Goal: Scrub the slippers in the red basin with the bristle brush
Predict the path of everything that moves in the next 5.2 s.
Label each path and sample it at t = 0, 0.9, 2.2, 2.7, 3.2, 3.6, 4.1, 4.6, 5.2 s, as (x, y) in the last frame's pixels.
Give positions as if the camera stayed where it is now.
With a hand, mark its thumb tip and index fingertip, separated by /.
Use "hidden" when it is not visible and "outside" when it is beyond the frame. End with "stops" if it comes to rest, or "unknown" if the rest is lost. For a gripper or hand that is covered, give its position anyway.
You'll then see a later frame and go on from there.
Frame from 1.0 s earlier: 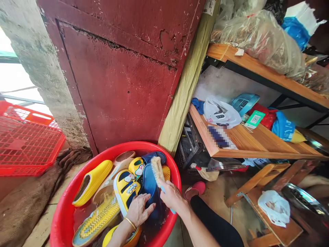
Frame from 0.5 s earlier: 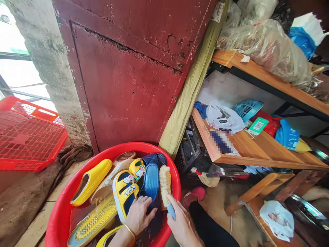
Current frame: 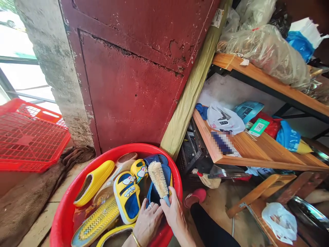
bristle brush with light blue handle: (160, 182) (168, 180) (167, 184) (167, 181) (163, 191) (160, 189) (163, 185) (157, 199) (138, 185)
navy blue slide slipper: (157, 189) (150, 191) (151, 191) (151, 194) (143, 205) (140, 207) (136, 207) (137, 189) (130, 200)
left hand: (160, 215)/(164, 214) (146, 200)/(143, 187) (144, 203)/(147, 188) (143, 206)/(147, 188) (139, 208)/(141, 188) (131, 205)/(140, 189) (130, 204)/(141, 188) (138, 196)/(142, 188) (128, 184)/(131, 179)
right hand: (166, 200)/(169, 187) (171, 193)/(170, 184) (172, 199)/(165, 187) (169, 190)/(164, 186) (163, 202)/(161, 193) (166, 204)/(162, 191) (162, 202)/(171, 182) (153, 191)/(152, 198) (150, 206)/(145, 190)

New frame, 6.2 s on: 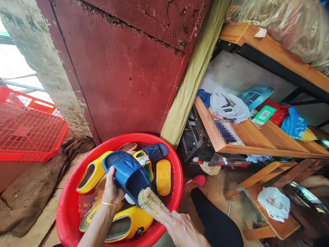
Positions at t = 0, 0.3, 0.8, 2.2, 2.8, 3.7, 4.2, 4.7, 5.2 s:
bristle brush with light blue handle: (153, 205) (161, 188) (149, 193) hidden (156, 197) (149, 187) (167, 181) (166, 184) (170, 183)
navy blue slide slipper: (129, 177) (145, 176) (139, 172) (128, 173) (132, 177) (131, 172) (115, 166) (117, 159) (118, 154)
left hand: (115, 168)/(122, 163) (144, 174)/(144, 173) (138, 173)/(140, 171) (124, 172)/(128, 169) (123, 172)/(129, 168) (125, 172)/(129, 167) (110, 170)/(113, 162) unknown
right hand: (168, 228)/(160, 213) (170, 210)/(163, 193) (147, 198)/(144, 195) unknown

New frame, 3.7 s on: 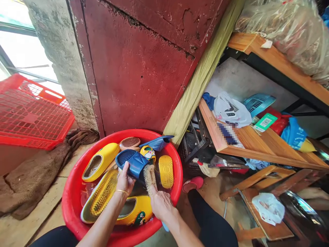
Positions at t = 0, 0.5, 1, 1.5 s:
bristle brush with light blue handle: (151, 180) (169, 176) (168, 179) (171, 179)
navy blue slide slipper: (135, 165) (124, 155) (124, 150) (125, 147)
left hand: (129, 164)/(134, 160) (120, 157)/(121, 151) unknown
right hand: (155, 199)/(152, 186) (167, 191)/(167, 178) (168, 197)/(169, 183) (171, 196)/(172, 182)

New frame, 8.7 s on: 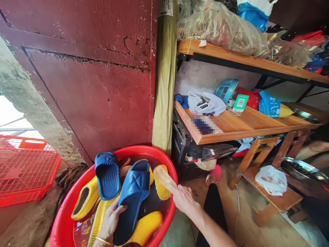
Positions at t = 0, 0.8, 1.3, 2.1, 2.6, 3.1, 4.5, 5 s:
bristle brush with light blue handle: (166, 180) (143, 219) (141, 212) (165, 196) stops
navy blue slide slipper: (132, 199) (132, 195) (132, 193) (141, 197) (140, 198) (140, 199) hidden (108, 192)
yellow clog slipper with green cartoon: (145, 230) (145, 230) (145, 230) (145, 230) (145, 230) (145, 230) (145, 230) (157, 204)
right hand: (175, 196)/(167, 187) (157, 232)/(153, 234) (152, 231)/(145, 227) (166, 205)/(162, 197) (165, 207)/(161, 201) (165, 207)/(161, 199) (166, 208)/(163, 203) (165, 208)/(163, 204)

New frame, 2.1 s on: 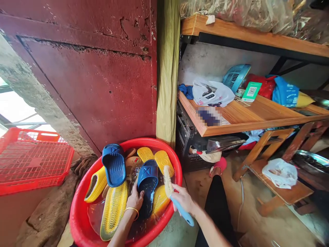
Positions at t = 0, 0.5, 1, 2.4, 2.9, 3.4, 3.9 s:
bristle brush with light blue handle: (169, 187) (169, 187) (168, 186) (169, 186) (169, 186) (170, 186) (148, 186)
navy blue slide slipper: (147, 187) (145, 187) (145, 188) hidden (116, 181) stops
yellow clog slipper with green cartoon: (160, 199) (160, 199) (160, 199) (160, 199) (161, 194) (160, 189) (142, 189)
left hand: (141, 191)/(137, 184) (140, 184)/(141, 184) (142, 185)/(141, 183) unknown
right hand: (170, 195)/(166, 188) (169, 197)/(166, 191) (169, 196)/(165, 189) (170, 197)/(167, 192) (169, 197)/(167, 194) (170, 198)/(168, 192) (159, 206)/(154, 192)

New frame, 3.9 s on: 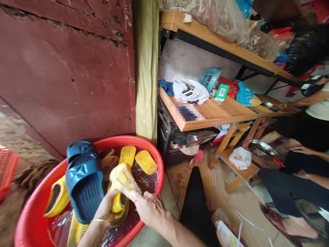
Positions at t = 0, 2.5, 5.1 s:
bristle brush with light blue handle: (127, 185) (125, 208) (140, 200)
yellow clog slipper with green cartoon: (119, 189) hidden (98, 178)
right hand: (140, 203)/(134, 190) (133, 219)/(128, 222) (144, 217)/(138, 207)

